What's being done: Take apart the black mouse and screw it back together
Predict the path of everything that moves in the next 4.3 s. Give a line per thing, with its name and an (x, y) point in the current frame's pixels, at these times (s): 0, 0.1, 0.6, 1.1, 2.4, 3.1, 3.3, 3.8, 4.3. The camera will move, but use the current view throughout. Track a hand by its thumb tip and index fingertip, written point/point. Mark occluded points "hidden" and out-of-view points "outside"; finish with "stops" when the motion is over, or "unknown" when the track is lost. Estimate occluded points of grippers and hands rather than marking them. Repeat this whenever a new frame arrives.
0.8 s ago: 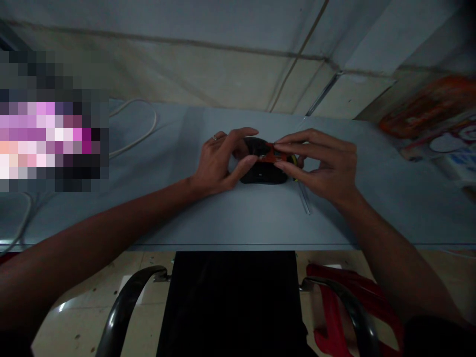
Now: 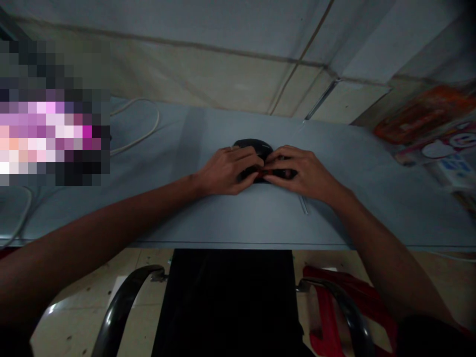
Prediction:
black mouse top shell: (253, 148) (253, 148) (253, 148) (253, 148) (253, 148) (249, 145) (255, 139) (268, 165) (268, 168)
left hand: (258, 174)/(261, 167) (257, 174)/(261, 169) (262, 180)/(260, 172) (262, 179)/(261, 169) (251, 162)/(252, 135) (241, 155)/(249, 134) (251, 152)/(254, 128) (264, 184)/(268, 142) (256, 184)/(268, 150)
right hand: (266, 177)/(260, 173) (266, 177)/(262, 174) (264, 186)/(260, 167) (264, 187)/(261, 167) (279, 160)/(274, 158) (278, 160)/(275, 159) (278, 163)/(272, 140) (270, 177)/(262, 158) (270, 180)/(260, 161)

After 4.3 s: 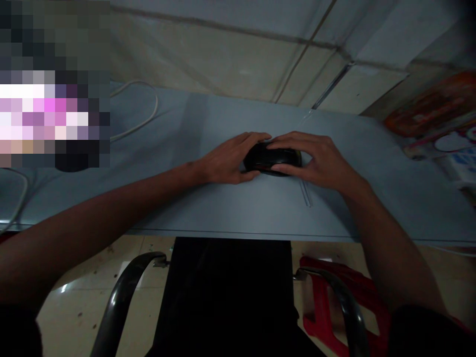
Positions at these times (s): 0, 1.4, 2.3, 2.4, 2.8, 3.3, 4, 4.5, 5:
black mouse base: (271, 172) (270, 163) (250, 141) (253, 146) (252, 148) (254, 149) (255, 150) (257, 151) (255, 155)
tiny screw: hidden hidden hidden hidden hidden hidden (287, 145) (281, 145) (275, 159)
left hand: (259, 175)/(272, 139) (267, 168)/(273, 138) (244, 115)/(245, 134) (249, 120)/(248, 138) (250, 122)/(248, 140) (250, 124)/(248, 142) (256, 129)/(249, 143) (261, 136)/(257, 140) (254, 132)/(256, 142)
right hand: (274, 170)/(264, 150) (271, 153)/(270, 142) (283, 154)/(273, 154) (281, 153)/(275, 155) (284, 157)/(281, 160) (287, 155)/(283, 160) (289, 145)/(284, 147) (286, 148)/(280, 149) (276, 157)/(278, 158)

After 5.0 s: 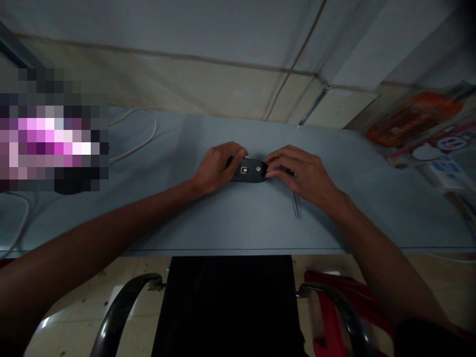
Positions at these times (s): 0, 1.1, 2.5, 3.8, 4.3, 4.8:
black mouse base: (248, 171) (249, 173) (249, 172) (254, 173) (255, 176) (255, 178)
black and yellow screwdriver: (294, 196) (294, 196) (294, 196) (294, 196) (289, 184) (308, 148)
left hand: (245, 151)/(248, 158) (249, 158)/(250, 163) (247, 155)/(248, 162) (255, 187)/(268, 175) (258, 190)/(267, 179) (259, 193)/(269, 182)
right hand: (267, 173)/(269, 173) (262, 177)/(268, 175) (261, 176)/(268, 177) (270, 162)/(273, 165) (274, 173)/(274, 161) (304, 143)/(337, 112)

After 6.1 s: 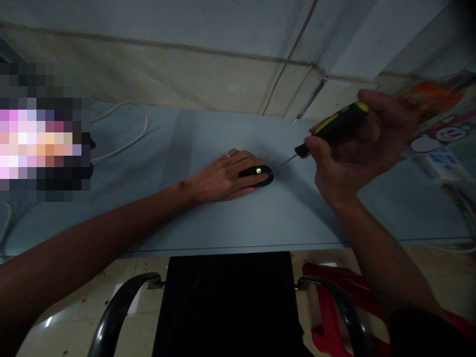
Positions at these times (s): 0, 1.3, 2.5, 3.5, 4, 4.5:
black and yellow screwdriver: (314, 141) (306, 146) (307, 149) (307, 149) (308, 152) (303, 149)
right hand: (299, 151)/(370, 98) (355, 146)/(367, 117) (358, 135)/(360, 116) (332, 150)/(358, 119) (351, 146)/(367, 129) (344, 144)/(359, 121)

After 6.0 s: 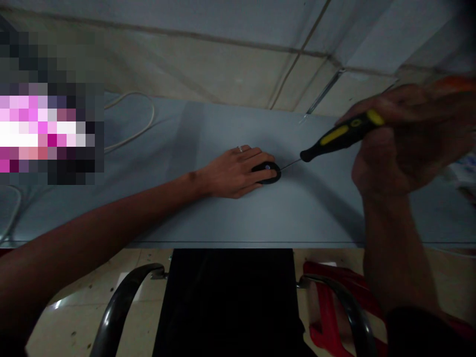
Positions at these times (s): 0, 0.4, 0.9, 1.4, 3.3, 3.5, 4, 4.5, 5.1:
black mouse base: (262, 171) (262, 171) (263, 172) (262, 172) (261, 171) (261, 171) (260, 170) (261, 170) (268, 178)
black and yellow screwdriver: (326, 144) (326, 143) (325, 142) (327, 143) (331, 146) (328, 138) (310, 153) (297, 173) (302, 187)
left hand: (263, 184)/(274, 175) (263, 184)/(274, 175) (264, 184)/(274, 175) (264, 184)/(274, 176) (263, 186)/(274, 175) (263, 185)/(275, 174) (262, 185)/(276, 172) (261, 185)/(276, 171) (267, 192)/(289, 193)
right hand: (373, 142)/(375, 114) (377, 141)/(391, 112) (361, 138)/(386, 109) (375, 137)/(379, 109) (338, 133)/(349, 100) (335, 136)/(362, 100) (306, 130)/(309, 121) (286, 151)/(287, 150) (276, 158)/(259, 154)

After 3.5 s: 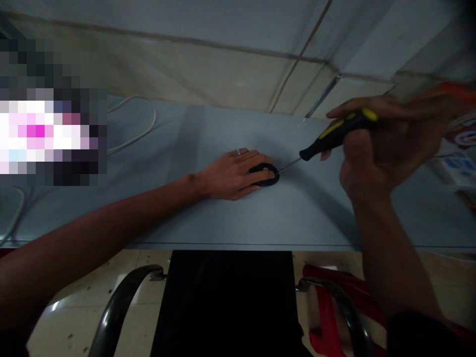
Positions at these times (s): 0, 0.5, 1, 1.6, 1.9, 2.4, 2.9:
black mouse top shell: hidden hidden hidden (263, 169) (262, 165) (274, 165) (275, 170)
black mouse base: (259, 174) (258, 173) (259, 173) (266, 181) (268, 179) (274, 173) (275, 178)
black and yellow screwdriver: (322, 143) (307, 157) (295, 176) (298, 190) stops
left hand: (261, 188)/(272, 177) (260, 187)/(274, 175) (259, 187)/(274, 174) (265, 195)/(286, 196) (268, 198)/(283, 197) (257, 172)/(270, 166) (254, 169)/(265, 161)
right hand: (328, 141)/(353, 107) (303, 135)/(306, 126) (284, 155)/(285, 153) (273, 161)/(257, 157) (274, 163)/(257, 154) (266, 176)/(258, 155) (265, 182)/(257, 162)

